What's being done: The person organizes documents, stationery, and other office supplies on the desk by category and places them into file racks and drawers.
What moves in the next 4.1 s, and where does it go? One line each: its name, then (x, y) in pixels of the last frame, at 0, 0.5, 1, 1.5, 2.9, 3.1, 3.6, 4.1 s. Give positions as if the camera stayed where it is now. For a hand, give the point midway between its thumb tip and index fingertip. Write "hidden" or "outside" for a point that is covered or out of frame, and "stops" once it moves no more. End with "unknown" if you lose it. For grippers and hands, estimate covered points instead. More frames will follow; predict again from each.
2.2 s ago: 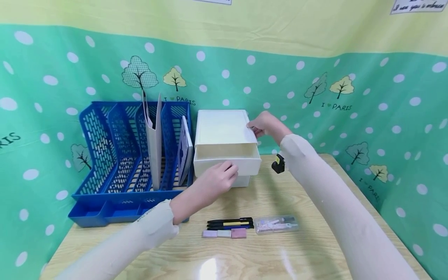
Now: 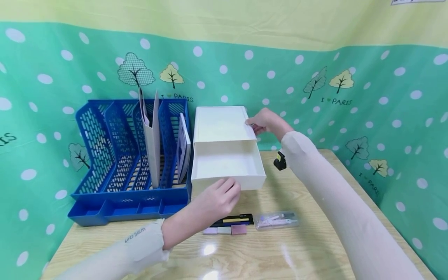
left hand: (232, 191) (234, 193) (247, 225) (240, 232) (239, 234) (241, 235) (239, 233) (244, 243)

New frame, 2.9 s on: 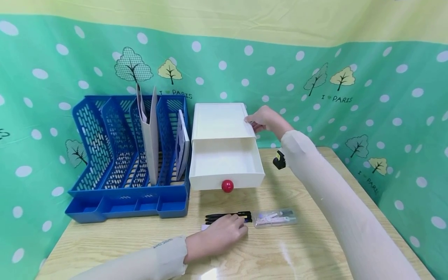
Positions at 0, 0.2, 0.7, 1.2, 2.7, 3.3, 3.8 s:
pink eraser: hidden hidden hidden hidden hidden (236, 178) (238, 141)
left hand: (238, 232) (239, 234) (237, 231) (243, 241) (249, 228) (245, 179) (244, 144)

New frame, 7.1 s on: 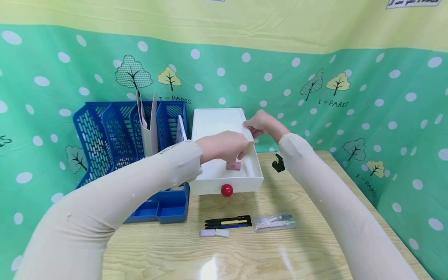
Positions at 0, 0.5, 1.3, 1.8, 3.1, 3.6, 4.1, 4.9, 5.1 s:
left hand: (235, 160) (247, 165) (247, 219) (230, 234) (224, 237) (227, 238) stops

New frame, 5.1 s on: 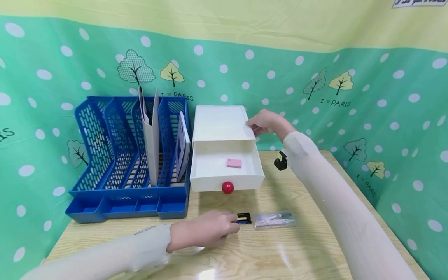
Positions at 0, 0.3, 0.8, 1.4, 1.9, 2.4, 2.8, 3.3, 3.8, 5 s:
white eraser: hidden hidden hidden (223, 150) (220, 143) (225, 147) (223, 153) (223, 156) hidden (219, 165)
left hand: (229, 234) (233, 224) (236, 192) (228, 157) (224, 150) (227, 151) (224, 157) (222, 157) (224, 155) (229, 151)

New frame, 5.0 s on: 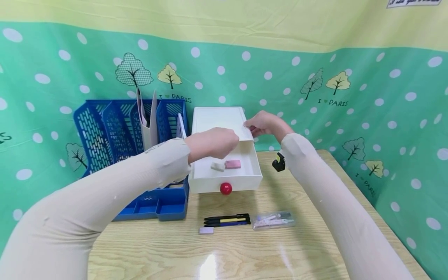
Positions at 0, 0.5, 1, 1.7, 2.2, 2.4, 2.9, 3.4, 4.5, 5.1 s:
lavender eraser: (206, 230) (206, 230) (206, 230) hidden hidden hidden hidden hidden (215, 237) (218, 235)
left hand: (227, 152) (237, 163) (222, 190) (213, 234) (214, 232) (213, 232) (211, 232) (213, 236) (216, 241) (219, 238)

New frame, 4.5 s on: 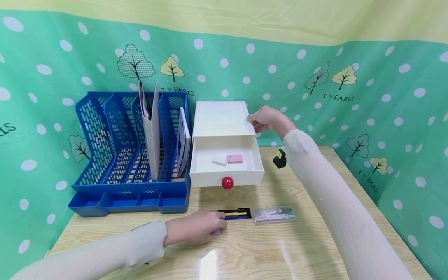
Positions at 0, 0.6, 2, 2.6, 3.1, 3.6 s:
lavender eraser: (216, 231) (219, 230) (224, 165) (225, 145) (224, 147) (227, 151)
left hand: (217, 235) (220, 233) (229, 173) (228, 154) (224, 152) (225, 156)

